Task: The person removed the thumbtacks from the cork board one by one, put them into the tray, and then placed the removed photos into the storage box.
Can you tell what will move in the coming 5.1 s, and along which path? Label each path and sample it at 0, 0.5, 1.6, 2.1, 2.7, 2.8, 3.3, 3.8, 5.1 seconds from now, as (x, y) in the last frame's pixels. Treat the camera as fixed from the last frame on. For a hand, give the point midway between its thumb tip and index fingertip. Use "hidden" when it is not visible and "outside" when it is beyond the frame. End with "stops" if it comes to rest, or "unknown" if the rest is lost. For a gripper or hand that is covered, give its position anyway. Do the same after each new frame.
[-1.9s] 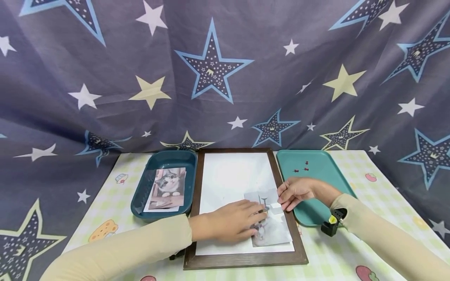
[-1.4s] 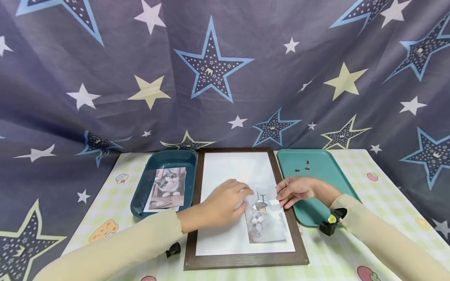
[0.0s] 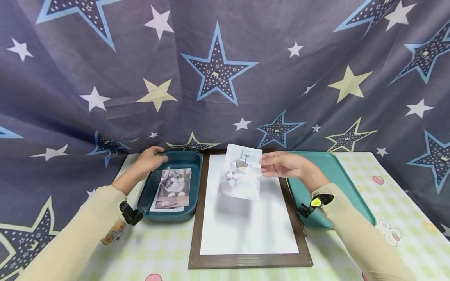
pale photo of a kitten: (241, 172) (227, 168) (197, 166) (190, 169) (185, 174) (184, 174) (182, 178) (179, 180) (176, 184)
left hand: (161, 154) (149, 163) (148, 168) stops
right hand: (255, 161) (239, 154) (208, 152) (200, 155) (192, 160) (191, 161) (187, 164) stops

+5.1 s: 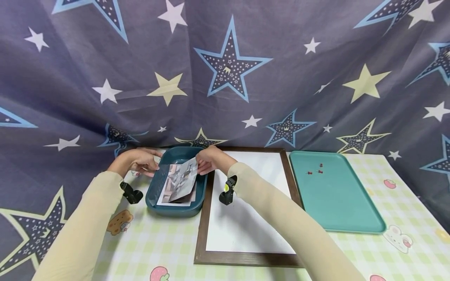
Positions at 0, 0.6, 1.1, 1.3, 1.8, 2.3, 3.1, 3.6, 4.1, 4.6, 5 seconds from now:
right hand: (192, 162) (191, 163) (188, 162) (188, 163) (187, 163) (186, 163) (185, 162) stops

